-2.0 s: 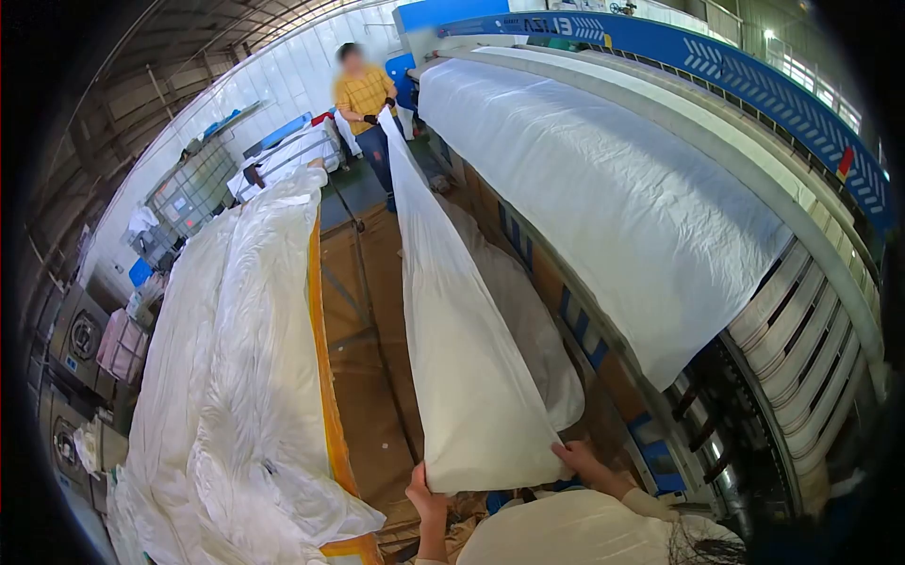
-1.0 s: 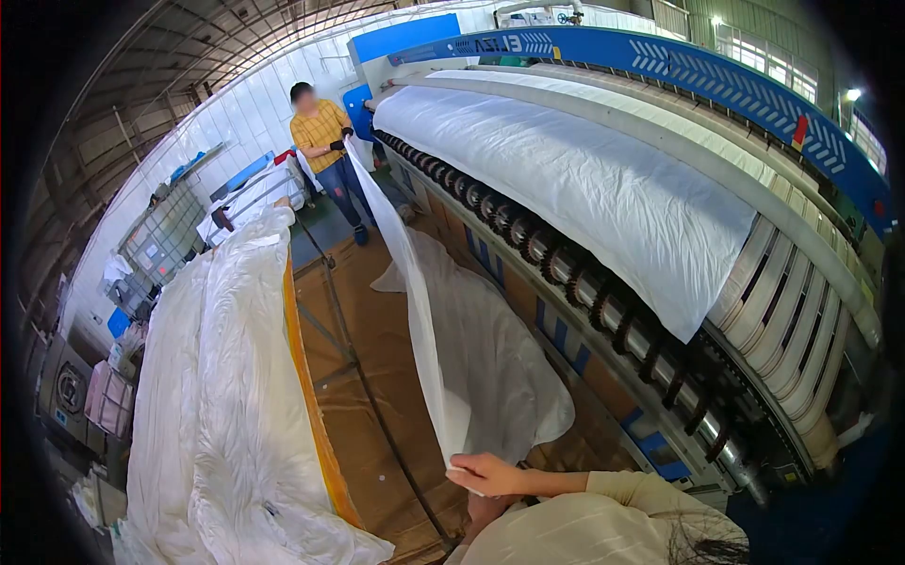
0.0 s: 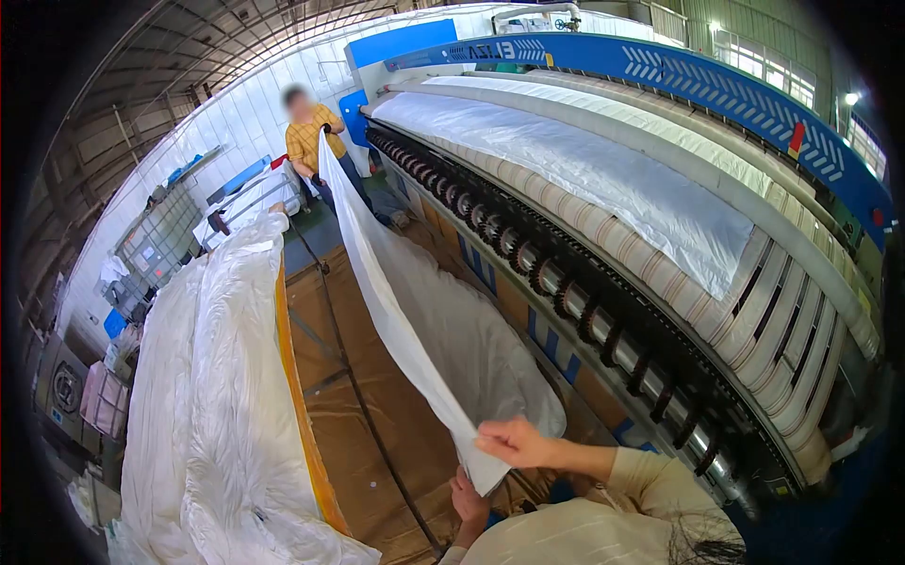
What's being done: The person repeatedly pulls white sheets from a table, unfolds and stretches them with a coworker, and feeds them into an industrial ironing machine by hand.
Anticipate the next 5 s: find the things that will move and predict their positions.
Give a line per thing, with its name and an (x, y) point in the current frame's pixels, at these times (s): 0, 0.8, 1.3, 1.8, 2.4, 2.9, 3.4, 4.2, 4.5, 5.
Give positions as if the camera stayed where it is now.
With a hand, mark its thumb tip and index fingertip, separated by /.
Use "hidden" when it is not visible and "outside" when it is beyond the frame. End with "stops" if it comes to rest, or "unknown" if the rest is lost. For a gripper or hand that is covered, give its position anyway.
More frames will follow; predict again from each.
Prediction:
white sheet: (445, 339) (535, 255) (538, 264) (538, 259) (548, 257) (548, 255) (553, 252) (555, 262) (559, 265) (558, 252)
left hand: (488, 487)/(461, 468) (665, 390)/(683, 365) (687, 387)/(709, 358) (668, 406)/(685, 370) (568, 475)/(568, 469) (543, 489)/(541, 485) (532, 496)/(532, 493) (525, 510)/(521, 505) (526, 512)/(521, 508) (526, 515)/(523, 512)
right hand: (481, 444)/(495, 444) (736, 248)/(744, 261) (742, 260)/(753, 255) (696, 287)/(702, 252) (652, 358)/(650, 341) (630, 378)/(637, 371) (583, 406)/(586, 399) (585, 421)/(590, 414) (601, 423)/(602, 417) (625, 406)/(630, 392)

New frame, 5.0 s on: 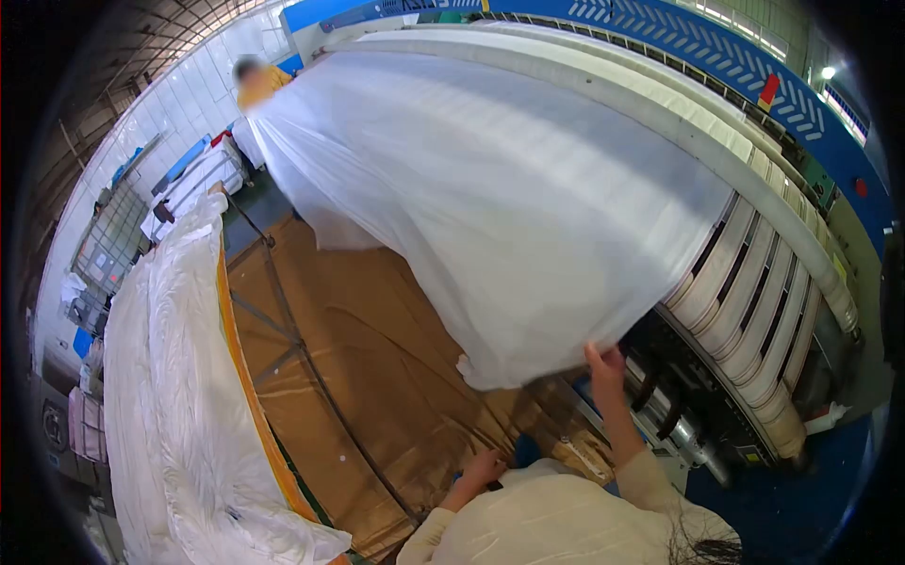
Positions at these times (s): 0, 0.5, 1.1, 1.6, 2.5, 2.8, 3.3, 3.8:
white sheet: (509, 198) (497, 200) (506, 236) (509, 232) (503, 262) (498, 253) (462, 226) (472, 214)
left hand: (504, 464)/(500, 461) (506, 472)/(503, 470) (494, 484)/(491, 481) (510, 461)/(508, 467) (483, 462)/(467, 443) (462, 485)/(455, 474) (330, 519)/(317, 521) (265, 564)/outside
right hand: (588, 347)/(591, 333) (588, 363)/(591, 347) (612, 358)/(613, 343) (549, 402)/(565, 384) (621, 344)/(617, 337) (609, 335)/(614, 329) (605, 343)/(610, 333) (661, 308)/(665, 309)

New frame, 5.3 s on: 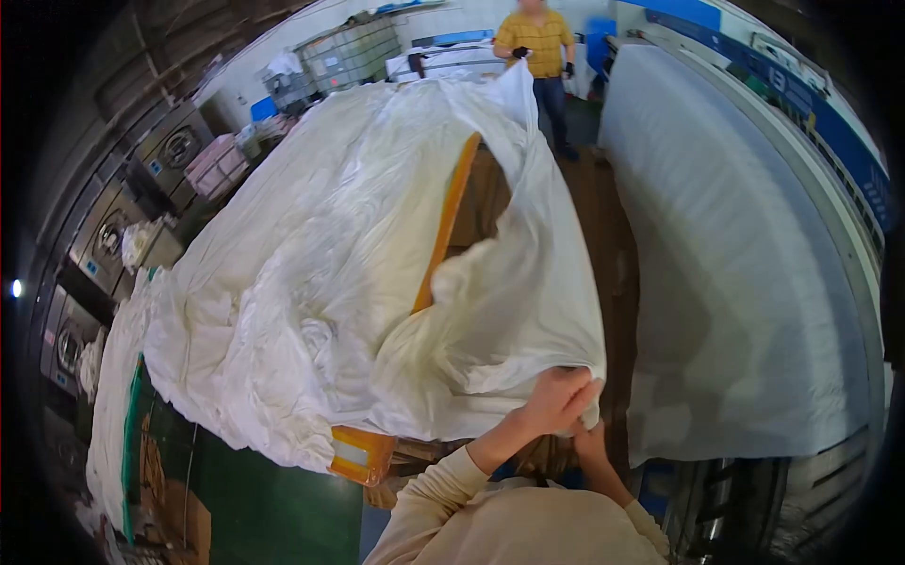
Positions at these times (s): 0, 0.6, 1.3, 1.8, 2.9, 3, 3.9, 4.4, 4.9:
white sheet: (516, 282) (563, 288) (585, 304) (547, 263) (538, 252) (539, 255) (535, 262) (559, 282) (580, 289)
left hand: (597, 392)/(580, 398) (508, 384)/(519, 385) (546, 372)/(566, 371) (616, 409)/(625, 403) (514, 406)/(533, 410) (510, 397)/(535, 404) (517, 403)/(518, 396) (542, 436)/(539, 414) (556, 401)/(555, 390)
right hand: (573, 419)/(580, 398) (602, 391)/(606, 362) (676, 423)/(673, 388) (606, 411)/(609, 398) (575, 416)/(571, 411) (566, 432)/(564, 427) (551, 427)/(552, 417) (566, 384)/(554, 382) (633, 395)/(626, 369)

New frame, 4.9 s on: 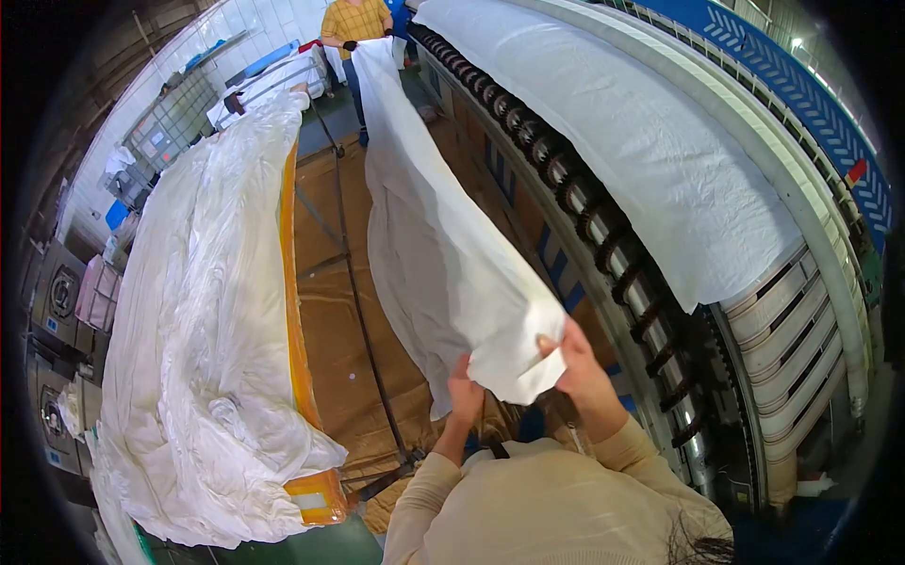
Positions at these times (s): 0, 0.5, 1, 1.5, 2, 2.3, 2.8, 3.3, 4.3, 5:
white sheet: (445, 254) (428, 262) (494, 238) (524, 201) (556, 199) (570, 194) (548, 180) (517, 190) (528, 151) (528, 151)
white sheet: hidden hidden hidden hidden hidden hidden hidden hidden (262, 326) (270, 343)
left hand: (482, 367)/(476, 358) (386, 413)/(385, 407) (522, 396)/(528, 372) (634, 354)/(664, 334) (648, 343)/(680, 320) (660, 335)/(687, 308) (584, 369)/(587, 342) (455, 424)/(449, 420) (234, 485)/(229, 495) (401, 347)/(401, 353)
right hand: (543, 341)/(524, 316) (501, 363)/(493, 354) (689, 278)/(681, 281) (772, 225)/(774, 223) (766, 249)/(773, 233) (738, 263)/(764, 232) (715, 294)/(730, 259) (639, 299)/(642, 291) (657, 334)/(657, 336) (451, 421)/(439, 402)

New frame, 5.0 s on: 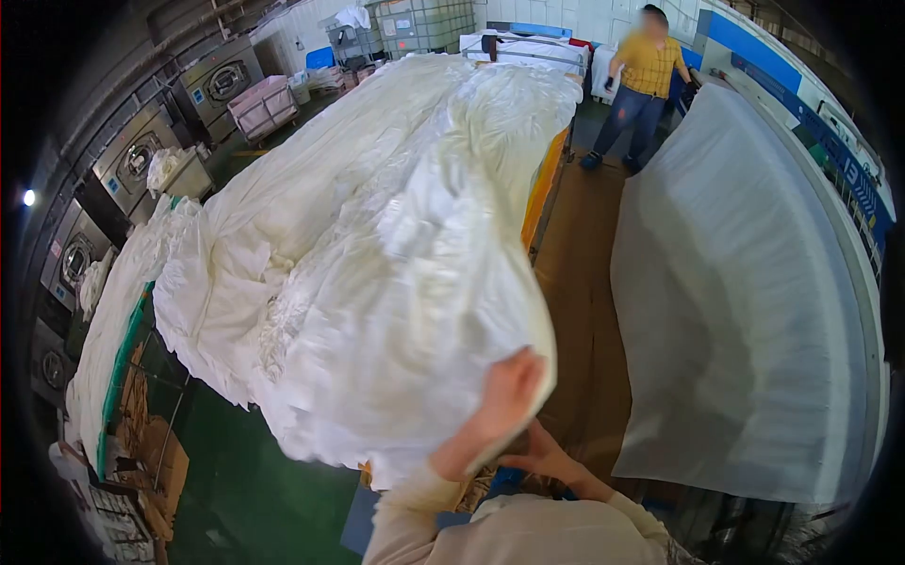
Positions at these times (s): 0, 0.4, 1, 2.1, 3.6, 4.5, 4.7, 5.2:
white sheet: (431, 275) (466, 293) (453, 267) (575, 256) (589, 246) (654, 332) (638, 325) (620, 325)
left hand: (534, 365)/(530, 368) (428, 386)/(398, 359) (342, 326)/(327, 313) (568, 367)/(567, 374) (563, 394)/(564, 392) (593, 460)/(616, 423) (562, 463)/(589, 431) (539, 455)/(560, 426)
right hand: (508, 442)/(511, 421) (563, 433)/(553, 430) (560, 414)/(566, 413) (577, 427)/(581, 414) (551, 424)/(571, 407) (793, 443)/(773, 455) (742, 438)/(732, 448) (686, 431)/(695, 411)

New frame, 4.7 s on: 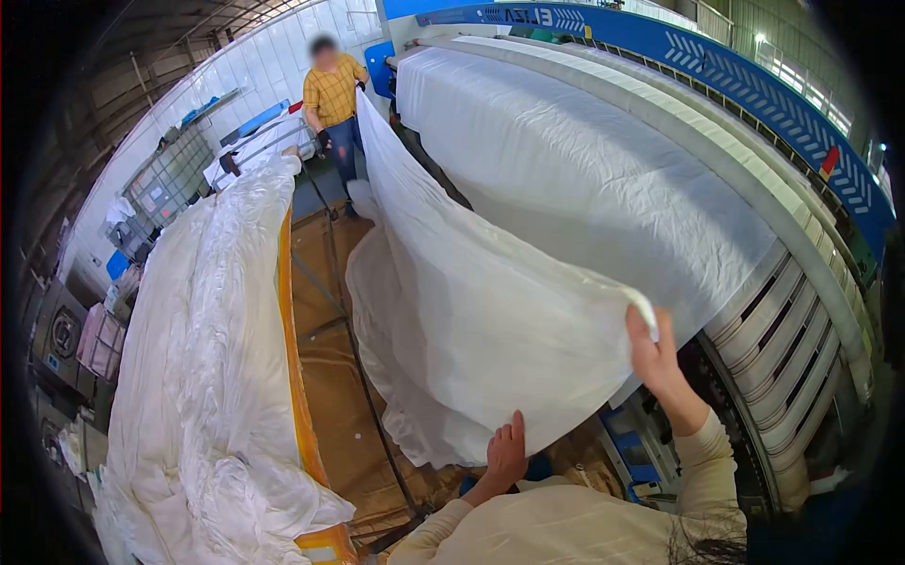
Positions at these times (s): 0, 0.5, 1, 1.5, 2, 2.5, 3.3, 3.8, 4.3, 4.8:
white sheet: (467, 311) (456, 321) (509, 287) (534, 249) (531, 241) (532, 238) (567, 261) (584, 258) (576, 251) (551, 288)
left hand: (523, 449)/(515, 412) (503, 459)/(495, 427) (570, 429)/(574, 390) (593, 414)/(614, 377) (610, 387)/(634, 348) (632, 380)/(653, 337) (506, 473)/(507, 466) (516, 466)/(508, 443) (479, 437)/(484, 424) (550, 458)/(548, 436)
right hand: (625, 315)/(626, 328) (570, 354)/(564, 334) (759, 248)/(750, 277) (759, 252)/(767, 275) (757, 248)/(757, 228) (702, 273)/(715, 244) (657, 373)/(664, 370) (603, 386)/(593, 383) (602, 386)/(592, 386) (555, 429)/(556, 418)

